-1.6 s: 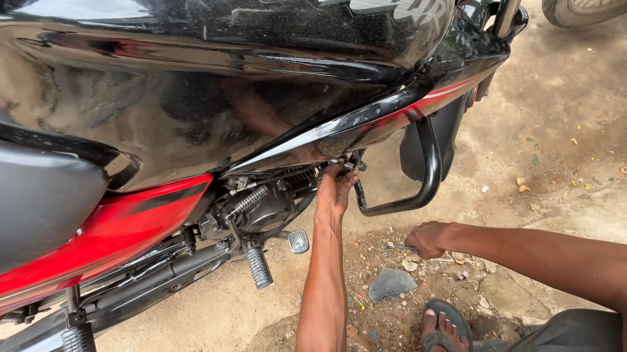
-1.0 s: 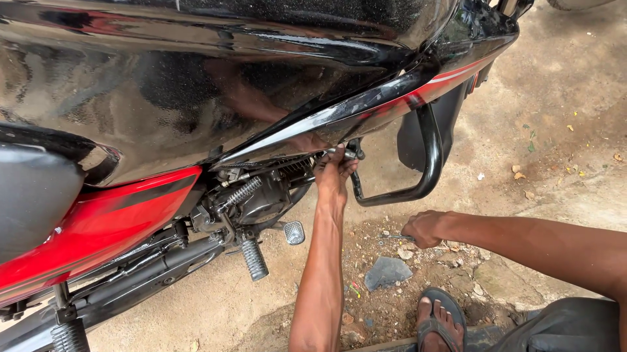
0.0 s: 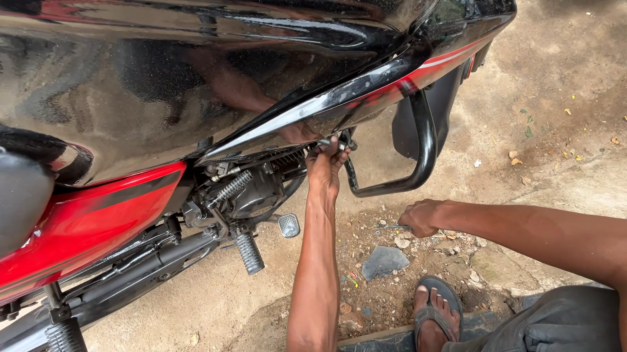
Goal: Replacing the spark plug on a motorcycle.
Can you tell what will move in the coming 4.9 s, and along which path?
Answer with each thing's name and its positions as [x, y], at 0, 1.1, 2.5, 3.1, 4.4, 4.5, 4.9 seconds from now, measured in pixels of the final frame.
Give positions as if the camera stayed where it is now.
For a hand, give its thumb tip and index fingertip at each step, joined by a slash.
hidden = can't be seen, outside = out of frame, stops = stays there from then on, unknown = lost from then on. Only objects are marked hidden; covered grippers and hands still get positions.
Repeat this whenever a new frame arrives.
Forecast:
thin metal rod tool: [395, 227] [339, 164] [339, 159] [321, 152] [318, 161] [316, 163] [313, 167]
left hand: [334, 141]/[332, 147] [333, 141]/[332, 140] [336, 151]/[339, 150] [331, 154]/[334, 164] [331, 158]/[334, 166] [331, 161]/[336, 167] [329, 164]/[335, 175]
right hand: [420, 234]/[406, 226] [335, 180]/[335, 171] [343, 151]/[354, 145] [342, 135]/[345, 129] [339, 137]/[344, 129] stops

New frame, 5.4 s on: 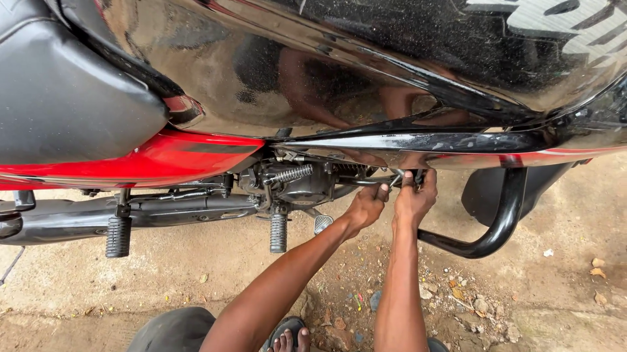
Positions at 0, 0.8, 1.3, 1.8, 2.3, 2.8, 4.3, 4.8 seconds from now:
metal spark plug socket: [395, 180] [397, 180] [396, 180] [399, 184] [411, 177] [403, 178] [373, 177] [367, 177]
thin metal rod tool: [370, 183] [372, 182] [381, 192] [389, 201] [387, 209] [408, 199] [389, 199] [388, 203]
left hand: [386, 184]/[387, 199] [394, 180]/[386, 201] [393, 180]/[383, 200] [398, 180]/[394, 176] [402, 166]/[403, 174] [409, 171]/[418, 180] [398, 175]/[399, 175] [393, 172]/[394, 173]
right hand: [407, 171]/[415, 166] [408, 171]/[418, 167] [407, 170]/[413, 168] [409, 178]/[423, 169] [415, 183]/[423, 188] [417, 182]/[415, 186] [405, 177]/[411, 175] [400, 172]/[401, 172]

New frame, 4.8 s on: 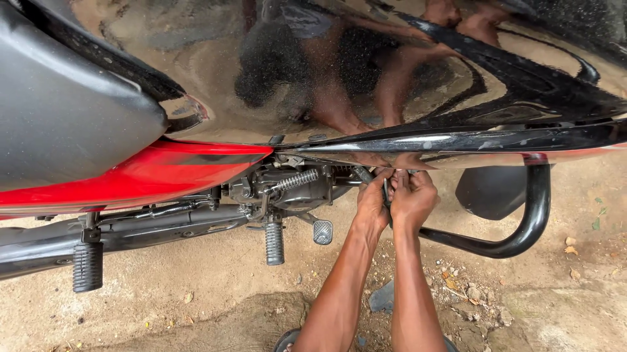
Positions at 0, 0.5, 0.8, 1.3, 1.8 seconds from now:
thin metal rod tool: [387, 200] [389, 200] [386, 184] [387, 183] hidden
left hand: [389, 169]/[391, 170] [388, 166]/[392, 166] [383, 169]/[385, 167] [385, 165]/[389, 162] [375, 182]/[381, 185]

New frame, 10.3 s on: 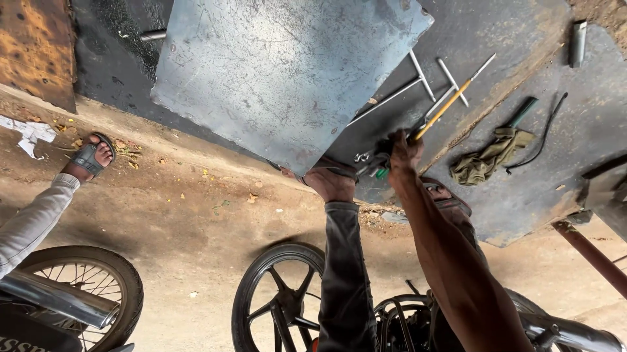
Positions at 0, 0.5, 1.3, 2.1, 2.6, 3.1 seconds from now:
bunch of T-wrenches and screwdrivers: [411, 137] [407, 101] [531, 197] [390, 135] [341, 156] [307, 90]
right hand: [396, 130]/[396, 136] [396, 93]/[396, 95] [518, 190]/[515, 196] [362, 121]/[374, 101] [336, 125]/[338, 132] [290, 55]/[294, 65]

